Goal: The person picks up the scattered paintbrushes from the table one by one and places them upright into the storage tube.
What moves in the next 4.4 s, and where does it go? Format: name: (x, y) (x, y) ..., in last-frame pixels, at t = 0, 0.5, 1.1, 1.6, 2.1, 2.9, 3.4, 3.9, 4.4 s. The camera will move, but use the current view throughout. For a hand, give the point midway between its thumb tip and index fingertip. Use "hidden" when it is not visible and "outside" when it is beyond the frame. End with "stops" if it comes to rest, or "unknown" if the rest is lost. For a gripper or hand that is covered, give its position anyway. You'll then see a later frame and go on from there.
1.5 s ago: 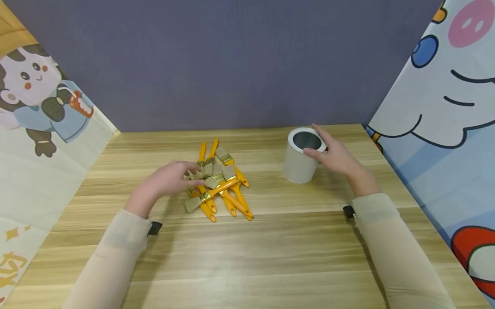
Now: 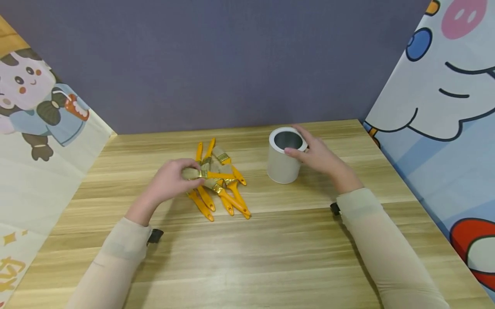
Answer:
yellow-handled paintbrush: (210, 175) (226, 144) (257, 117) (284, 128) (295, 132) (293, 135) (292, 142) (280, 145) (280, 145)
left hand: (203, 177) (217, 144) (250, 116) (281, 125) (299, 130) (299, 138) (300, 118) (249, 109) (200, 137)

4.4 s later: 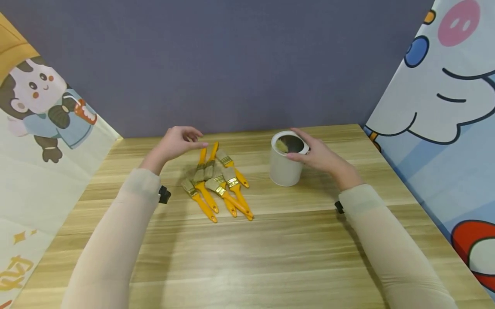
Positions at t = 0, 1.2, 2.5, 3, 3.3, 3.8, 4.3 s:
yellow-handled paintbrush: (201, 163) (204, 160) (182, 139) (220, 105) (255, 97) (280, 105) (289, 129)
left hand: (206, 140) (200, 168) (183, 130) (222, 97) (254, 92) (281, 100) (291, 123)

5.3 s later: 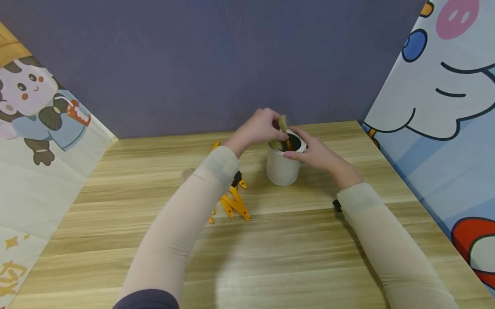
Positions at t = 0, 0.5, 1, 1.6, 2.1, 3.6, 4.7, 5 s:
yellow-handled paintbrush: (286, 137) (281, 140) (296, 141) (296, 145) stops
yellow-handled paintbrush: (217, 145) (217, 145) (217, 145) (217, 145) (217, 145) (207, 160) (189, 138) (187, 133)
left hand: (288, 136) (282, 138) (296, 135) (269, 122) (225, 131) (206, 171) (189, 134) (188, 120)

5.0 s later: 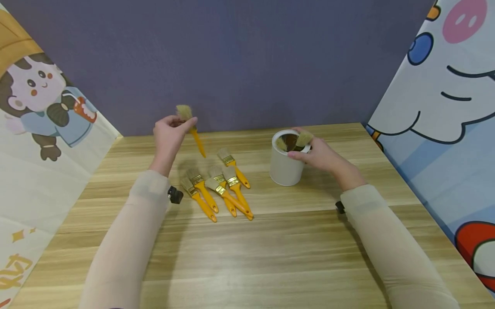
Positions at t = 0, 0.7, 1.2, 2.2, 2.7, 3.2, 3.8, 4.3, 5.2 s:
yellow-handled paintbrush: (193, 131) (214, 115) (238, 109) (287, 118) (291, 133) (294, 139) stops
left hand: (193, 119) (216, 103) (240, 96) (294, 106) (300, 124) (305, 123) (271, 106) (232, 126) (222, 189)

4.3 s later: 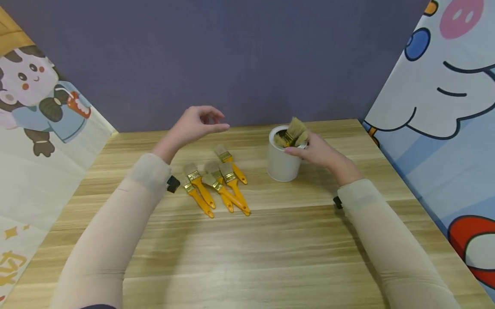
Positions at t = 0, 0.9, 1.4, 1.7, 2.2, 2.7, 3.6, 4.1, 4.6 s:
yellow-handled paintbrush: (226, 193) (226, 193) (226, 192) (226, 189) (218, 160) (230, 129) (274, 97) (291, 110) (292, 123)
left hand: (229, 122) (219, 186) (219, 189) (215, 184) (213, 156) (227, 123) (275, 86) (294, 102) (297, 116)

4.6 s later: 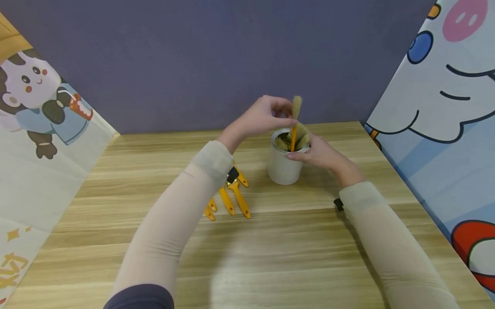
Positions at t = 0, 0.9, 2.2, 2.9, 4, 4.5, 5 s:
yellow-handled paintbrush: (295, 126) (298, 140) (299, 143) stops
left hand: (300, 119) (301, 139) (304, 146) (275, 127) (218, 167) (216, 173) (214, 174)

